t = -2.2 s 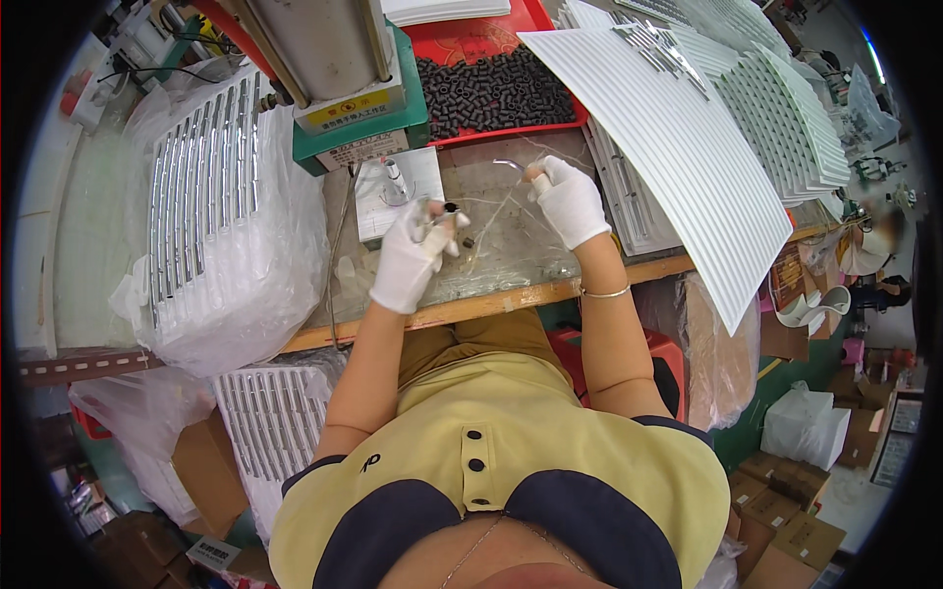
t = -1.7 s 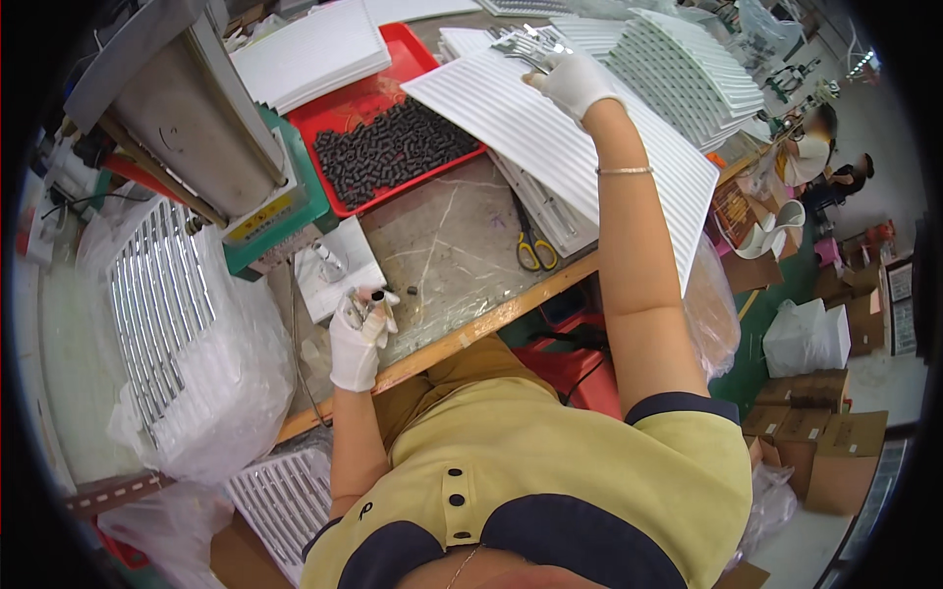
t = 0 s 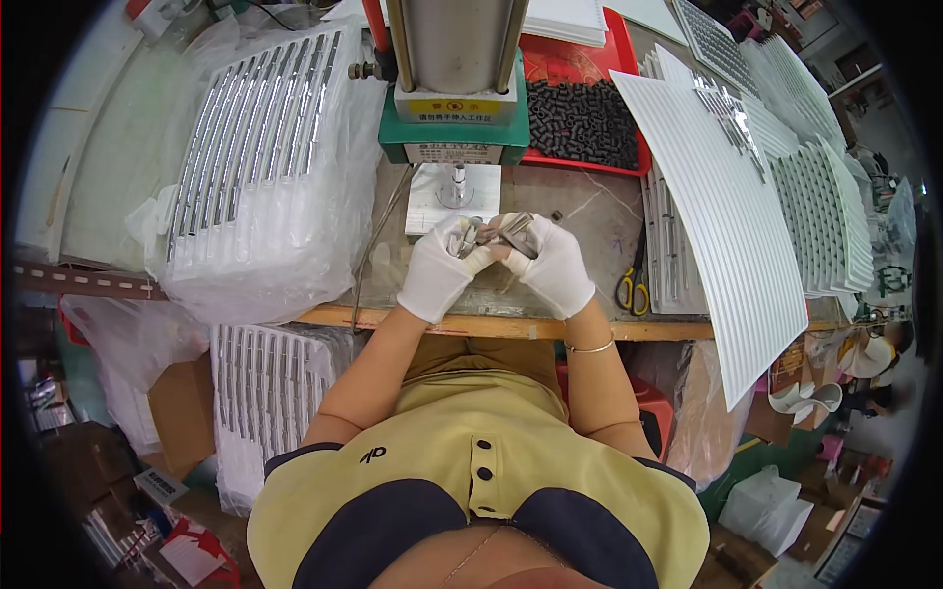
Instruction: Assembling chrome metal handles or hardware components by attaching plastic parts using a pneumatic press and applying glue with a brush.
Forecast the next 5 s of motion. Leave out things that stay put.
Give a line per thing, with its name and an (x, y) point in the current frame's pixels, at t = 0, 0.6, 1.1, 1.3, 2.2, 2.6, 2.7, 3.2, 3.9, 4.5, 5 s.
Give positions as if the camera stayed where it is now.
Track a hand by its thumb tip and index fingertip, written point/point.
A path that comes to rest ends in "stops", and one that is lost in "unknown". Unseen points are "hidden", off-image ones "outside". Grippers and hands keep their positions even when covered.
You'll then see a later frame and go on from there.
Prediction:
curved metal tweezers: (517, 236) (464, 177) (515, 217) (511, 219) (609, 190) (585, 211) (590, 216) (578, 215) (546, 229) (726, 119) (735, 195)
bunch of chrome tubes: (471, 236) (395, 196) (452, 244) (453, 248) (161, 252) (160, 245) (145, 241) (442, 253) (486, 236) (449, 233) (475, 228)
small dark glue sponge: (557, 216) (557, 216) (557, 216) (557, 216) (557, 216) (558, 206) (562, 210) (560, 205) (518, 239) hidden hidden
short chrome tube: hidden hidden hidden hidden hidden hidden hidden hidden hidden (738, 118) (733, 166)
left hand: (495, 242)/(486, 227) (406, 202)/(406, 202) (475, 257)/(455, 246) (475, 255)/(454, 245) (188, 245)/(177, 227) (166, 252)/(158, 249) (152, 247)/(147, 241) (454, 272)/(444, 249) (502, 250)/(492, 234) (474, 243)/(472, 238) (490, 250)/(484, 227)
right hand: (496, 244)/(500, 226) (455, 194)/(472, 171) (482, 230)/(488, 222) (484, 230)/(495, 223) (619, 200)/(604, 194) (595, 219)/(602, 216) (597, 225)/(604, 222) (579, 222)/(579, 223) (573, 233)/(579, 227) (723, 141)/(738, 144) (695, 170)/(696, 161)

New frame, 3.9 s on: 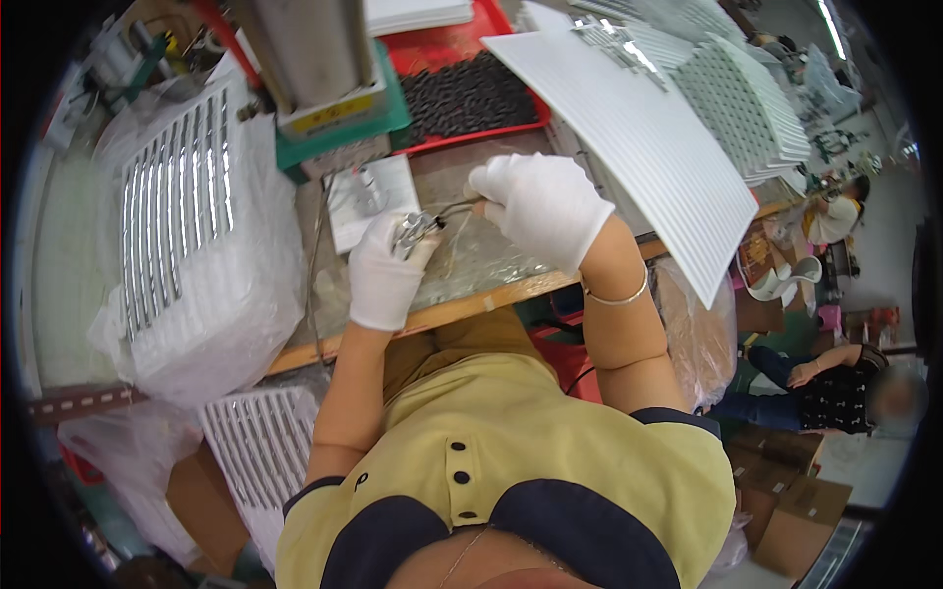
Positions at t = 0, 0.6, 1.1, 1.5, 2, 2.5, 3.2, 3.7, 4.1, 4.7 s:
curved metal tweezers: (466, 203) (617, 50) (633, 106) (445, 222) (439, 215) (382, 186) (435, 236) (451, 219) (463, 206) (485, 184)
bunch of chrome tubes: (414, 231) (378, 242) (401, 228) (387, 252) (386, 238) (319, 202) (412, 264) (373, 280) (394, 310) (287, 518)
short chrome tube: hidden (628, 45) (622, 79) (447, 204) (435, 198) (371, 177) hidden hidden hidden hidden
left hand: (434, 239)/(419, 227) (405, 242)/(402, 238) (422, 243)/(410, 223) (424, 260)/(406, 252) (429, 242)/(399, 229) (348, 207)/(332, 198) (420, 269)/(402, 272) (396, 294)/(389, 298) (428, 319)/(423, 325) (305, 526)/(293, 527)
right hand: (492, 198)/(496, 190) (620, 71)/(636, 69) (585, 96)/(585, 89) (441, 231)/(446, 218) (422, 235)/(426, 216) (373, 200)/(380, 180) (418, 243)/(426, 236) (431, 206)/(413, 197) (415, 210)/(399, 244) (491, 165)/(475, 199)

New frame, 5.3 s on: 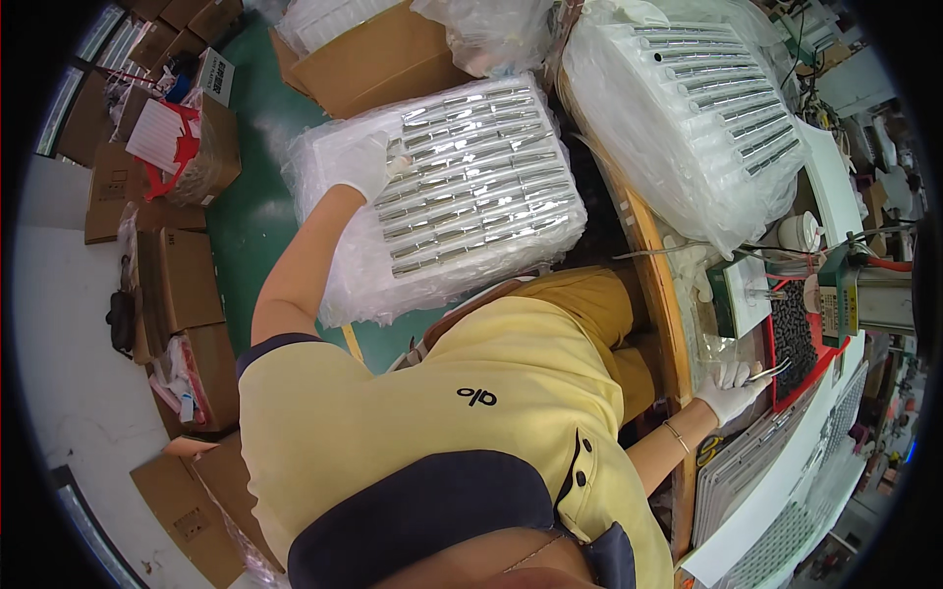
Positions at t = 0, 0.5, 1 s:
bunch of chrome tubes: (396, 158) (385, 132) hidden
left hand: (406, 167)/(387, 152) (366, 128)/(371, 127) (530, 143)/(531, 127)

